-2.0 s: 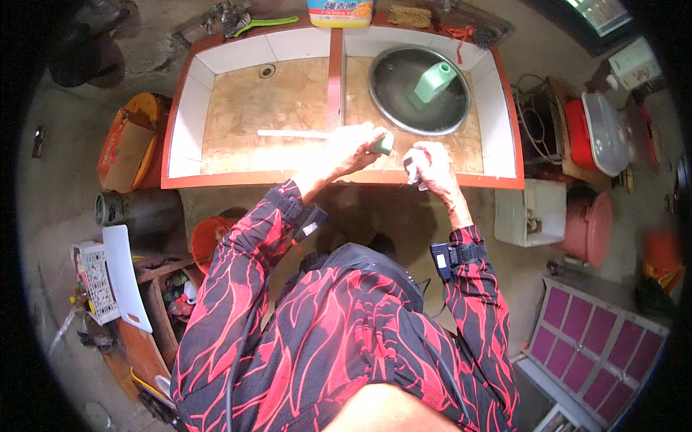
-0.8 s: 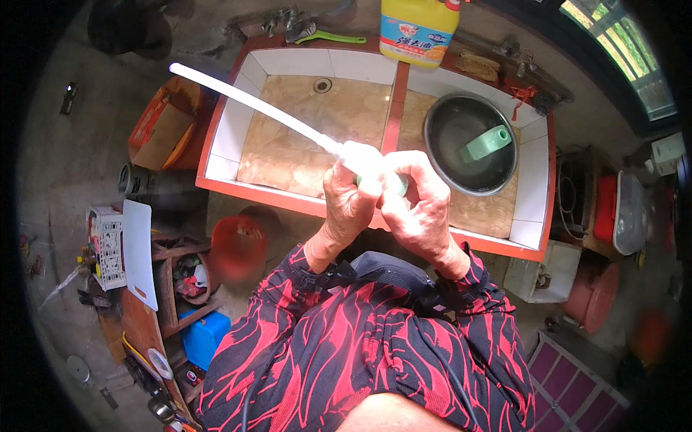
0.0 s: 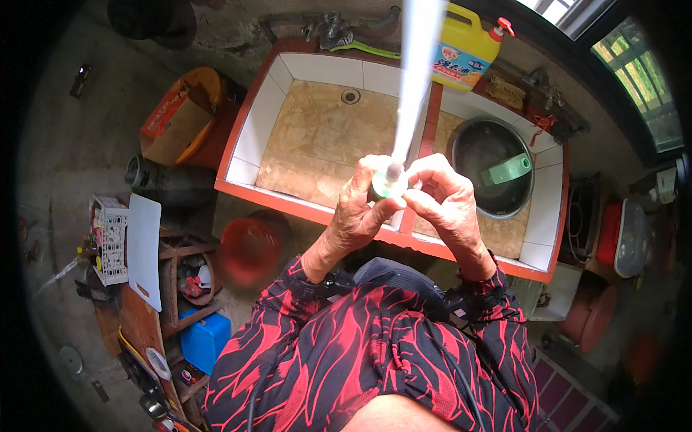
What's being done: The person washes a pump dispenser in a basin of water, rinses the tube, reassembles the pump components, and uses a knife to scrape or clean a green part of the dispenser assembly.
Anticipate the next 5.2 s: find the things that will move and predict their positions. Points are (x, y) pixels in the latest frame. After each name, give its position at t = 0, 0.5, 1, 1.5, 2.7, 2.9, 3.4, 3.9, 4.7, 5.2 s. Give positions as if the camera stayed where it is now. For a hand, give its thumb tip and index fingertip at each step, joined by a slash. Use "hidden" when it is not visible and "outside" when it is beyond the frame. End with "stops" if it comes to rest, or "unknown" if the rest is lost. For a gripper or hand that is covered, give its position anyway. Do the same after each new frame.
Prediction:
green pump head with white tube: (393, 173) (412, 188) (393, 158) (419, 174) (446, 189) (443, 190) (457, 204) (466, 220) (460, 218) (358, 164)
left hand: (398, 201)/(389, 164) (410, 207)/(405, 172) (387, 178)/(399, 169) (405, 187)/(412, 177) (443, 233)/(432, 179) (444, 221)/(433, 189) (425, 191)/(424, 183) (444, 248)/(442, 205) (433, 241)/(431, 203) (352, 183)/(343, 149)
right hand: (404, 196)/(406, 182) (421, 193)/(413, 187) (418, 193)/(414, 180) (410, 194)/(412, 197) (450, 174)/(441, 183) (445, 174)/(435, 180) (439, 224)/(449, 178) (458, 240)/(463, 196) (458, 249)/(457, 188) (379, 156)/(362, 155)

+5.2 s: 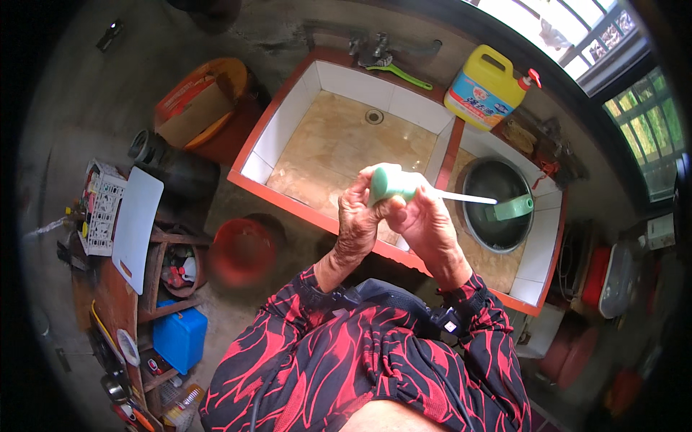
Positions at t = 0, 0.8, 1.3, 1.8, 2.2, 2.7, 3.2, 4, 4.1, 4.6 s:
green pump head with white tube: (402, 186) (286, 224) (212, 299) (142, 358) (109, 343) (85, 325) (69, 323) (63, 317) stops
black-handled kitchen knife: hidden hidden hidden hidden hidden hidden (65, 245) (53, 277) (57, 281) (75, 304)
left hand: (399, 203)/(390, 169) (297, 232)/(276, 212) (222, 306)/(202, 286) (152, 362)/(138, 356) (114, 345)/(106, 341) (89, 328)/(83, 326) (71, 322)/(66, 321) (66, 317)/(60, 317) stops
right hand: (423, 182)/(405, 178) (312, 236)/(297, 190) (222, 304)/(204, 290) (141, 358)/(137, 354) (84, 288)/(80, 286) (71, 258)/(70, 254) (60, 242)/(61, 240) (66, 294)/(64, 288) (69, 297)/(68, 292) (81, 308)/(80, 306)

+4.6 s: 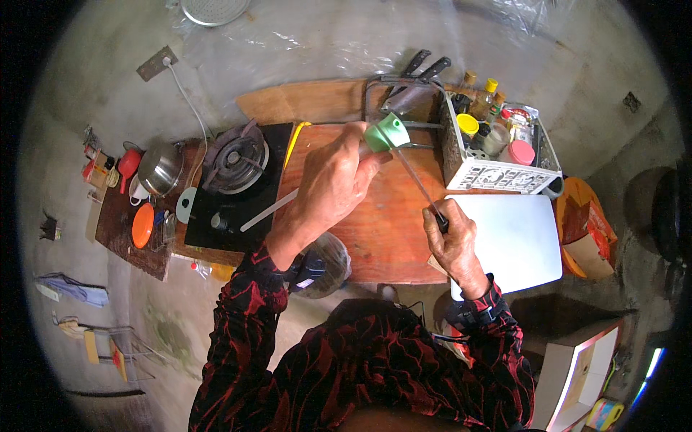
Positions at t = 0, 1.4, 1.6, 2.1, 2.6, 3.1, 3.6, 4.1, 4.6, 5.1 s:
green pump head with white tube: (375, 138) (405, 154) (406, 157) (405, 175) (396, 170) (401, 170) (404, 167) stops
black-handled kitchen knife: (416, 181) (435, 206) (438, 210) (437, 221) (441, 225) (440, 221) (443, 217) (447, 213) stops
left hand: (375, 157)/(366, 133) (407, 168)/(400, 167) (409, 171)/(407, 157) (407, 184)/(406, 181) (391, 170)/(397, 165) (402, 179)/(405, 162) (410, 183)/(408, 160) (389, 157)/(387, 176) (410, 177)/(398, 157) (406, 180)/(399, 147)
right hand: (425, 214)/(435, 214) (449, 247)/(460, 243) (454, 247)/(465, 244) (453, 247)/(463, 245) (457, 250)/(467, 251) (459, 249)/(468, 248) (460, 246)/(470, 245) (466, 242)/(475, 237) (464, 240)/(471, 237) (463, 243)/(471, 243)

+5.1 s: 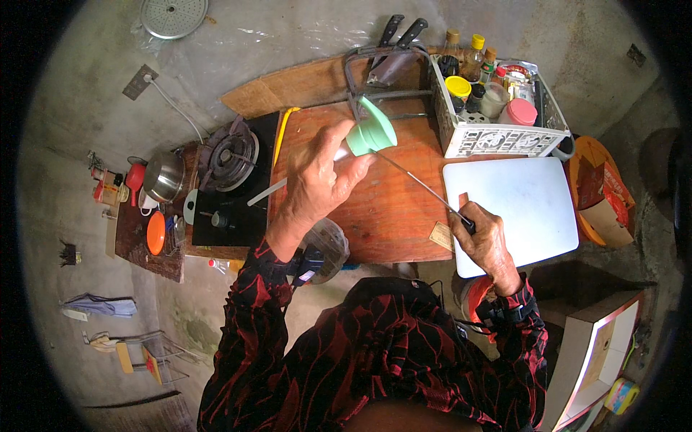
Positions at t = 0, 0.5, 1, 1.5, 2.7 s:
green pump head with white tube: (359, 141) (374, 150) (379, 146) (373, 186) (525, 326)
black-handled kitchen knife: (424, 187) (430, 196) (423, 183) (403, 217) (403, 217)
left hand: (368, 159)/(353, 124) (380, 164)/(366, 135) (372, 139)/(368, 151) (375, 199)/(376, 170) (559, 305)/(541, 324)
right hand: (455, 219)/(464, 219) (451, 221)/(459, 221) (438, 208)/(450, 206) (414, 192)/(405, 176) (535, 340)/(525, 324)

